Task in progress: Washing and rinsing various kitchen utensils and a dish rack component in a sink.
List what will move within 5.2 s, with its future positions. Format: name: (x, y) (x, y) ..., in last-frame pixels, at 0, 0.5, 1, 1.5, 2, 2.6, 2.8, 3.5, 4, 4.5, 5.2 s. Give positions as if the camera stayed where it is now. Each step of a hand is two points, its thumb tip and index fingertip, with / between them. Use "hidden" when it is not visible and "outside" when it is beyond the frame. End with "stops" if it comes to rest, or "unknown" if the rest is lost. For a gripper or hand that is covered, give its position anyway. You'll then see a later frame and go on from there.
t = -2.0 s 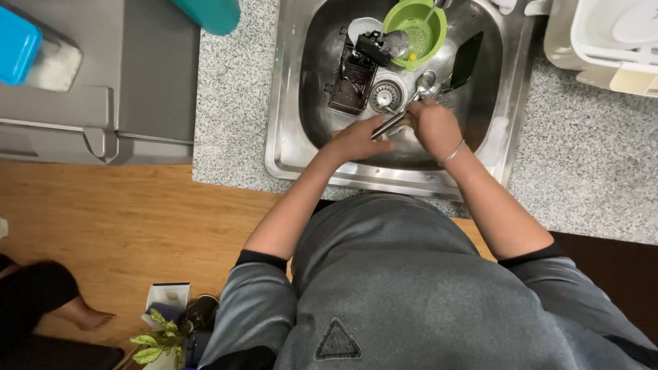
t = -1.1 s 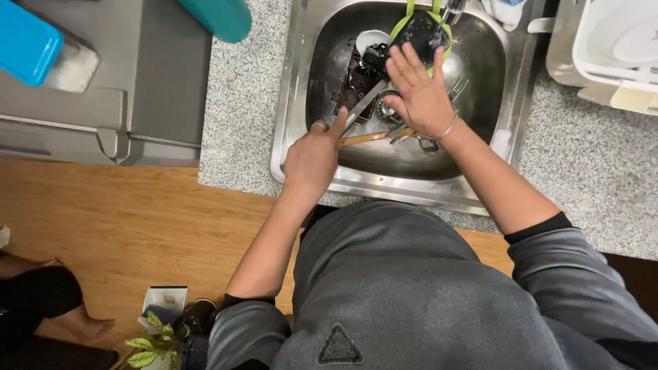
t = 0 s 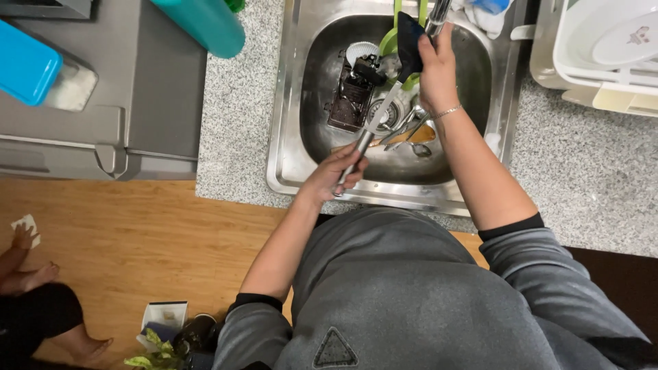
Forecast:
black spatula with steel handle: (394, 87) (403, 79) (421, 57) (407, 46) (407, 57) (429, 76) (417, 61) (393, 20) (365, 26) (364, 31) (376, 37)
left hand: (359, 157)/(371, 140) (405, 161)/(413, 144) (430, 114)/(431, 100) (424, 89)/(421, 68) (382, 69)/(406, 66) (399, 32)/(400, 28) (393, 31)/(392, 45) (380, 8)/(393, 20) (345, 17)/(366, 13) (343, 23)/(361, 14) (368, 31)/(391, 28)
right hand: (425, 36)/(449, 21) (418, 23)/(419, 29) (420, 47)/(420, 46) (415, 79)/(410, 60) (450, 102)/(441, 96) (476, 129)/(463, 123) (454, 116)/(444, 110) (422, 39)/(422, 56) (418, 49)/(414, 60) (425, 48)/(418, 67) (415, 64)/(415, 71)

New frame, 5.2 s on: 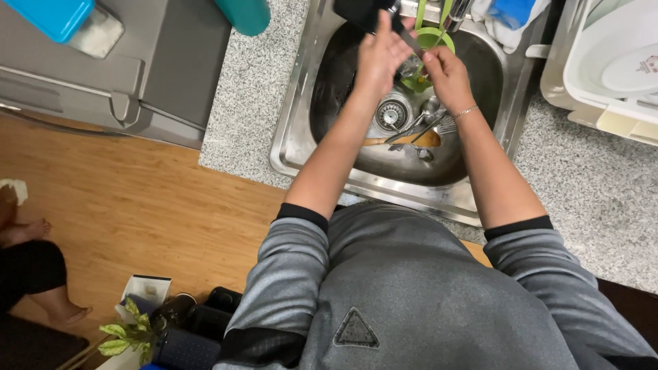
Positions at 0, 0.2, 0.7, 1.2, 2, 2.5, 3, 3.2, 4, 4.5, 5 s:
black spatula with steel handle: (391, 23) (418, 37) (443, 68) (389, 33) (370, 34) (362, 41) (340, 55) stops
bunch of steel fork and spoons: hidden hidden hidden hidden (433, 114) (433, 114) (433, 114) (433, 114) (440, 118) (430, 121) (417, 89)
left hand: (384, 13)/(407, 16) (425, 37)/(428, 57) (425, 23)/(414, 25) (322, 37)/(347, 38) (341, 105)/(347, 84) (341, 104)/(346, 83) (343, 104)/(345, 86) (344, 105)/(345, 86) (349, 104)/(345, 95) (384, 115)/(387, 110) (422, 82)/(423, 75)
right hand: (425, 55)/(424, 63) (431, 70)/(427, 75) (448, 94)/(446, 105) (410, 66)/(409, 63) (376, 39)/(382, 39) (367, 57)/(372, 56) (356, 80)/(344, 66) (360, 84)/(350, 64) (430, 132)/(422, 127) (432, 123)/(431, 124) (415, 108)/(401, 105)

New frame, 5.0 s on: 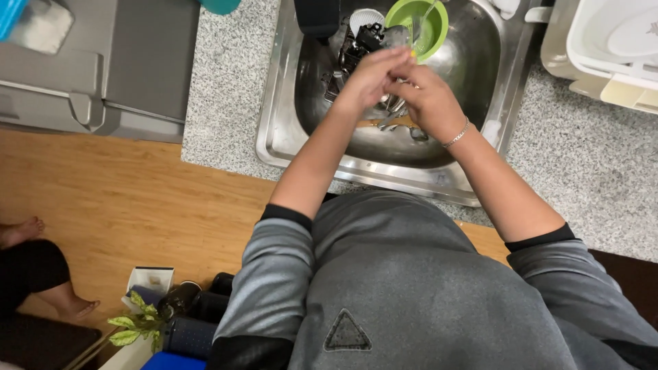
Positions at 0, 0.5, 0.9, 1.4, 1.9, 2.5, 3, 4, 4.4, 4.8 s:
bunch of steel fork and spoons: (403, 67) (416, 27) (403, 34) (386, 55) (404, 54) (397, 48) (390, 49) (395, 50) (387, 47) (396, 54)
left hand: (409, 56)/(411, 48) (433, 10)/(431, 28) (405, 41)/(405, 42) (392, 61)/(390, 63) (404, 40)/(408, 44) (408, 43)/(401, 31) (400, 50)/(389, 40) (402, 51)/(398, 48) (395, 45)/(387, 44) (399, 47)/(402, 52)
right hand: (402, 87)/(387, 85) (410, 113)/(404, 110) (407, 111)/(405, 108) (440, 109)/(427, 104) (401, 57)/(396, 58) (412, 24)/(415, 39) (419, 1)/(422, 26) (412, 5)/(420, 19) (412, 8)/(408, 12) (423, 2)/(433, 25)

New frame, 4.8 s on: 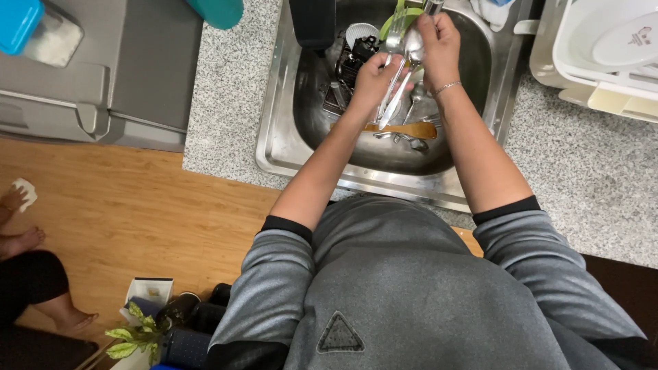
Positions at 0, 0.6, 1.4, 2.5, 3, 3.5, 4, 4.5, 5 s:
bunch of steel fork and spoons: (398, 64) (403, 64) (389, 54) (398, 66) (394, 63) (399, 62) (397, 61) (399, 61) (396, 57)
left hand: (400, 57)/(403, 62) (413, 69)/(410, 63) (390, 51)/(387, 53) (407, 70)/(409, 68) (404, 65)/(404, 57) (408, 66)/(410, 58) (404, 56)/(406, 62) (411, 69)/(412, 61) (407, 62)/(410, 56)
right hand: (423, 15)/(433, 36) (404, 21)/(406, 25) (393, 46)/(407, 12) (402, 22)/(404, 26) (402, 33)/(409, 20) (415, 22)/(412, 16) (417, 23)/(412, 16) (405, 25)/(414, 31) (407, 27)/(406, 11)

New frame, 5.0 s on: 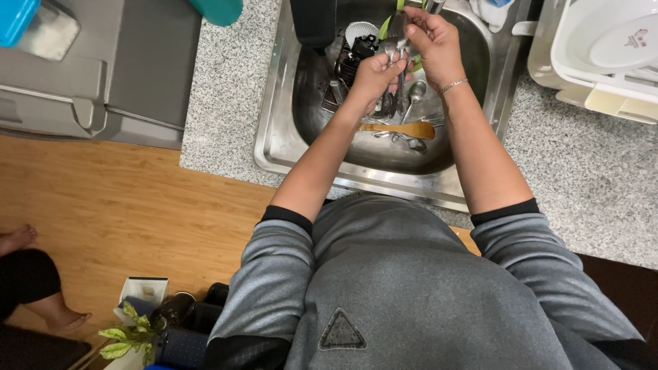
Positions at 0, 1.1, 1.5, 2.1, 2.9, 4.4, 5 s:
bunch of steel fork and spoons: (396, 57) (398, 51) (397, 46) (386, 33) (356, 65) (352, 67) (352, 67)
wooden spoon: (390, 128) (390, 128) (390, 128) (390, 128) (390, 128) (388, 67) (389, 76)
left hand: (407, 62)/(409, 56) (407, 52)/(411, 51) (408, 49)/(412, 47) (394, 43)/(393, 38) (353, 70)/(354, 53) (385, 79)/(388, 65) (389, 86)/(399, 80)
right hand: (406, 27)/(406, 11) (403, 32)/(401, 15) (408, 20)/(420, 40) (396, 17)/(394, 25) (365, 71)/(361, 46) (412, 22)/(424, 27) (412, 21)/(422, 32)

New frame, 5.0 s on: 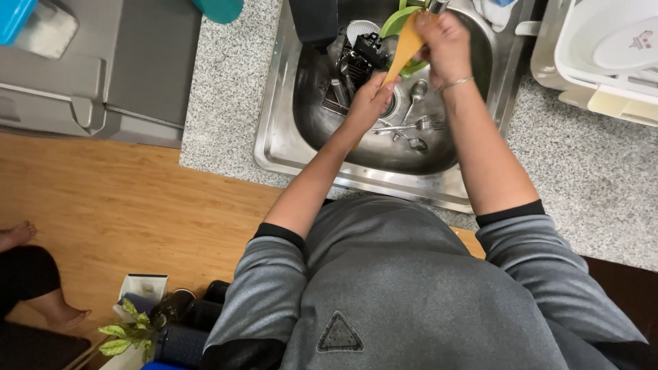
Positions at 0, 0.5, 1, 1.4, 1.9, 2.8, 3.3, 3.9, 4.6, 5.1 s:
wooden spoon: (392, 75) (394, 74) (390, 73) (399, 54) (424, 43) (390, 80) (390, 68) (423, 30) (407, 55) (360, 44)
left hand: (392, 85)/(401, 79) (395, 85)/(404, 77) (391, 84)/(401, 77) (403, 55)/(413, 54) (389, 103)/(392, 102) (385, 87)/(392, 79) (394, 80)/(390, 68) (399, 69)/(401, 61) (383, 125)/(380, 113) (378, 138)/(376, 128)
right hand: (416, 19)/(426, 30) (400, 32)/(408, 26) (423, 9)/(429, 24) (420, 14)/(435, 25) outside (416, 17)/(425, 30) (394, 47)/(393, 39) (426, 16)/(439, 17) (413, 21)/(409, 30) (369, 27)/(381, 40)

